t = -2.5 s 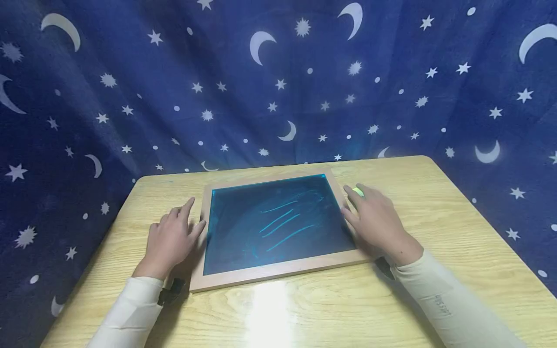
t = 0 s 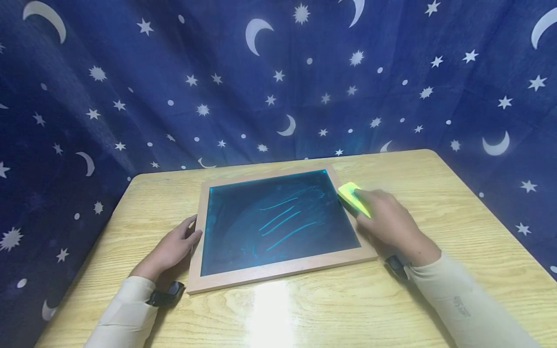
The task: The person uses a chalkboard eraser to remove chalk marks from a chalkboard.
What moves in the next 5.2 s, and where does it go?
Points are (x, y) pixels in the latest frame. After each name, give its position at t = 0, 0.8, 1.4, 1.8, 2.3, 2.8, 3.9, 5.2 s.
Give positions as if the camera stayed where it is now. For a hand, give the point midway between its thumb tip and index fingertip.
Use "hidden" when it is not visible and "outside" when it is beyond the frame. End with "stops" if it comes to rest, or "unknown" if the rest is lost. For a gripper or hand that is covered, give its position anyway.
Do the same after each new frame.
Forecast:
yellow chalkboard eraser: (355, 199) (340, 214) (334, 216) (326, 220) (316, 229) (306, 240) (315, 235) (328, 220)
right hand: (362, 202) (346, 219) (339, 222) (331, 227) (321, 236) (310, 247) (320, 244) (334, 228)

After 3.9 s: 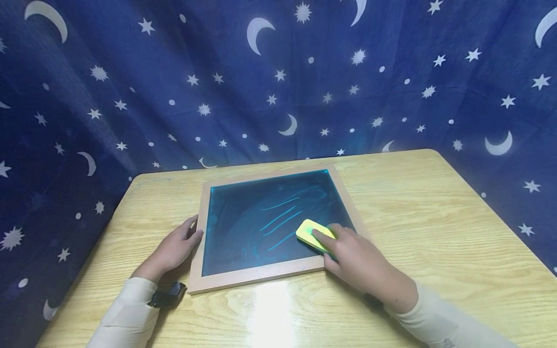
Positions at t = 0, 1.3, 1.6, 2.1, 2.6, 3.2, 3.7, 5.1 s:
yellow chalkboard eraser: (317, 235) (331, 220) (323, 222) (314, 227) (303, 238) (299, 244) (300, 242) (321, 221)
right hand: (321, 244) (336, 228) (327, 230) (318, 235) (307, 248) (303, 253) (305, 251) (325, 231)

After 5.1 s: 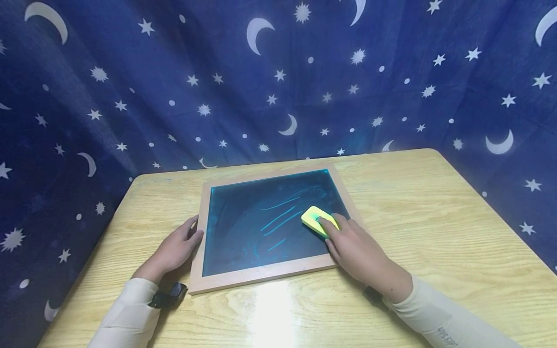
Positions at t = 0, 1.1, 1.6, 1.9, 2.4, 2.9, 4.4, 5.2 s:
yellow chalkboard eraser: (321, 221) (306, 230) (296, 238) (288, 243) (276, 248) (272, 250) (306, 218) (321, 208)
right hand: (325, 231) (309, 241) (300, 249) (292, 255) (280, 260) (275, 261) (311, 227) (326, 218)

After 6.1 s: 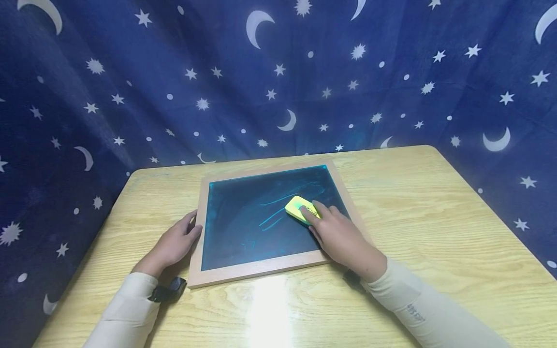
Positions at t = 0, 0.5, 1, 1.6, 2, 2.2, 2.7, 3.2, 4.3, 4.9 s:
yellow chalkboard eraser: (304, 210) (288, 224) (277, 237) (271, 246) (271, 245) (270, 245) (272, 240) (283, 228) (310, 207) (322, 200)
right hand: (308, 220) (292, 235) (282, 249) (275, 256) (275, 255) (275, 254) (278, 250) (289, 239) (316, 216) (328, 208)

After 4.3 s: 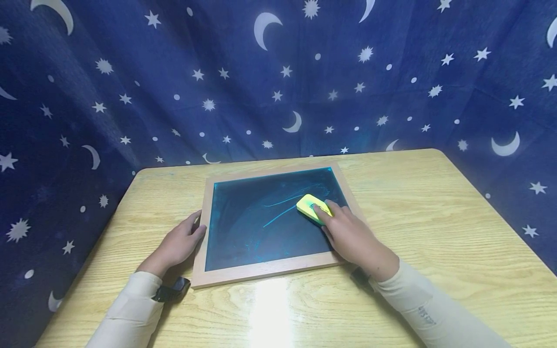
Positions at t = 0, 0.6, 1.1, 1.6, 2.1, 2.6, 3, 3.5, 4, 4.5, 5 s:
yellow chalkboard eraser: (315, 209) (327, 202) (329, 201) (325, 200) (320, 201) (310, 204) (304, 209) (296, 221) (287, 239) (284, 242) (291, 225)
right hand: (321, 218) (333, 211) (335, 209) (333, 207) (327, 208) (317, 211) (310, 217) (306, 229) (293, 247) (292, 250) (296, 234)

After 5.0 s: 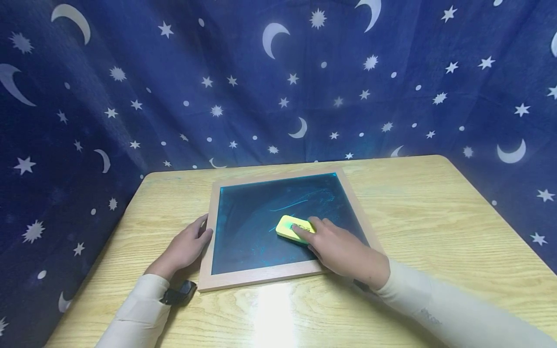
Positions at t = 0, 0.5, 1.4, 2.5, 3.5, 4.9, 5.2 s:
yellow chalkboard eraser: (297, 229) (308, 215) (311, 212) (288, 229) (275, 248) (302, 223) (312, 217)
right hand: (302, 239) (312, 225) (318, 220) (296, 237) (281, 256) (309, 230) (318, 224)

